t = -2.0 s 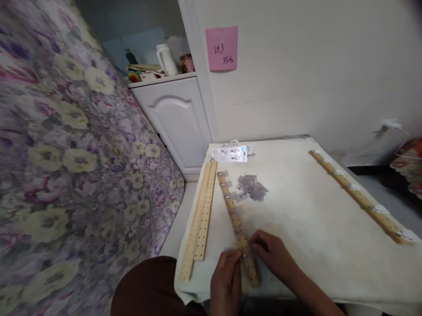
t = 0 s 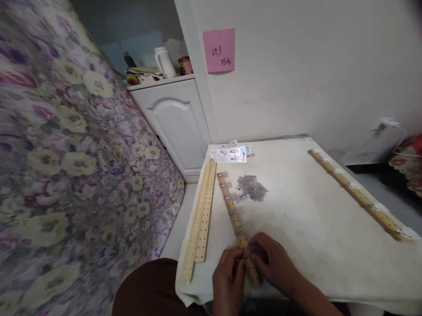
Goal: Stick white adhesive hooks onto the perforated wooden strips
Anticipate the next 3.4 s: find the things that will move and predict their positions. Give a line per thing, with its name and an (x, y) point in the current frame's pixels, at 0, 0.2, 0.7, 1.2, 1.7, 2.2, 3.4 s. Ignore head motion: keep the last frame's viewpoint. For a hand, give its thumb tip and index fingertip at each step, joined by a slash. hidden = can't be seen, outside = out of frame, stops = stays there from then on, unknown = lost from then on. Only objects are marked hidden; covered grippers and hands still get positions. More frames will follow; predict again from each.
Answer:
left hand: (244, 260)/(248, 257) (244, 259)/(248, 254) (245, 259)/(247, 252) (244, 258)/(248, 253) (244, 258)/(248, 254) (243, 260)/(248, 253) (237, 259)/(236, 254)
right hand: (257, 257)/(250, 249) (257, 257)/(250, 249) (258, 258)/(250, 250) (258, 258)/(249, 249) (257, 258)/(248, 249) (254, 256)/(247, 253) (254, 286)/(258, 276)

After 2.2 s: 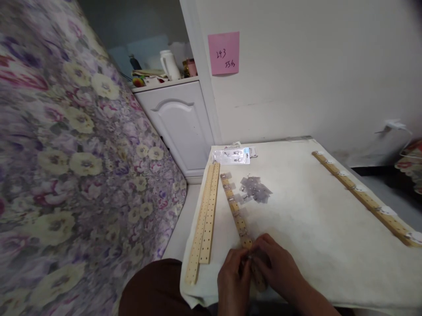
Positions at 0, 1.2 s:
left hand: (248, 262)/(253, 255) (242, 261)/(242, 256)
right hand: (259, 258)/(252, 255) (259, 289)/(264, 279)

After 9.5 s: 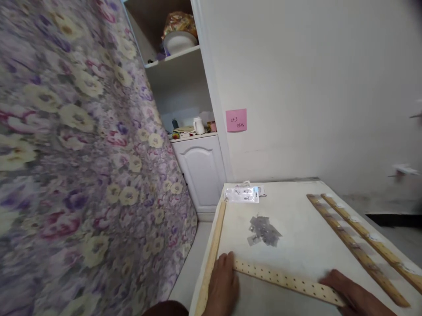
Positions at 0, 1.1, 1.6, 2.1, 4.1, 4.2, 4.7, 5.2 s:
perforated wooden strip: (285, 281) (281, 270) (275, 273) (277, 272) (275, 265) stops
clear adhesive hook: (254, 240) (254, 240) (254, 240) (254, 240) (266, 248) (261, 260) (239, 272) (233, 273)
right hand: (344, 306)/(321, 282) (337, 279)/(320, 272) (332, 275)/(314, 268) (336, 281)/(313, 266) (272, 240)/(273, 240) (264, 247)/(265, 248) (238, 252)/(236, 251) (240, 249)/(237, 242)

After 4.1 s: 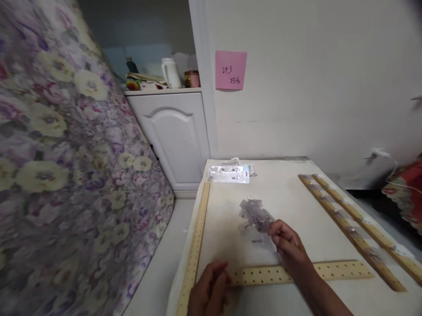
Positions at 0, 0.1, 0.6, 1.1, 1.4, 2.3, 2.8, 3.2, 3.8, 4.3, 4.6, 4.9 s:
clear adhesive hook: (260, 241) (254, 257) (225, 274) (217, 274) (220, 275) (219, 280) stops
left hand: (226, 272)/(227, 266) (229, 271)/(235, 273) (218, 275)/(218, 294) (216, 267)/(218, 287) (215, 283)/(222, 307) (216, 304)/(217, 300) (216, 307)/(220, 300) outside/(220, 295) stops
right hand: (274, 237)/(273, 236) (265, 250)/(264, 248) (229, 258)/(226, 257) (233, 253)/(226, 243) (229, 261)/(224, 257) (225, 267)/(219, 266) (226, 266)/(219, 265) (226, 266)/(219, 266) (227, 265)/(219, 266) (227, 268)/(221, 266) (230, 283)/(220, 266) (230, 282)/(219, 266)

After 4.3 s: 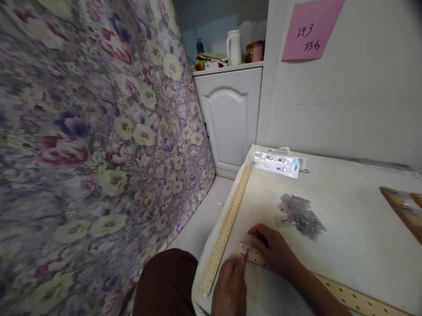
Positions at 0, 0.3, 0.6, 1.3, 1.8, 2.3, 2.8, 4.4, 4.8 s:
perforated wooden strip: (322, 287) (322, 287) (322, 287) (322, 287) (322, 287) (349, 298) (345, 299) (309, 291) (308, 291)
clear adhesive hook: (247, 248) (248, 250) (248, 250) (247, 248) (247, 247) (247, 246) (246, 247) (255, 229) (255, 228)
left hand: (242, 276)/(247, 258) (241, 276)/(247, 257) (241, 277)/(247, 259) (239, 277)/(245, 255) (236, 274)/(244, 254) (239, 273)/(243, 254) (239, 275)/(245, 255) (252, 235)/(254, 230) (250, 234)/(252, 228)
right hand: (256, 242)/(250, 238) (257, 254)/(249, 237) (257, 254)/(249, 237) (259, 251)/(250, 235) (257, 253)/(250, 233) (309, 281)/(300, 256) (336, 302)/(327, 292) (314, 287)/(308, 274) (264, 236)/(257, 220)

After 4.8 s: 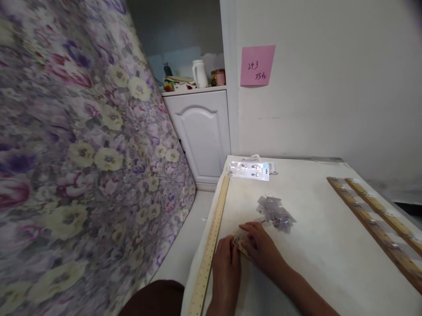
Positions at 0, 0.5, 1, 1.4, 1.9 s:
left hand: (235, 245)/(237, 239) (234, 244)/(236, 238) (234, 253)/(237, 243) stops

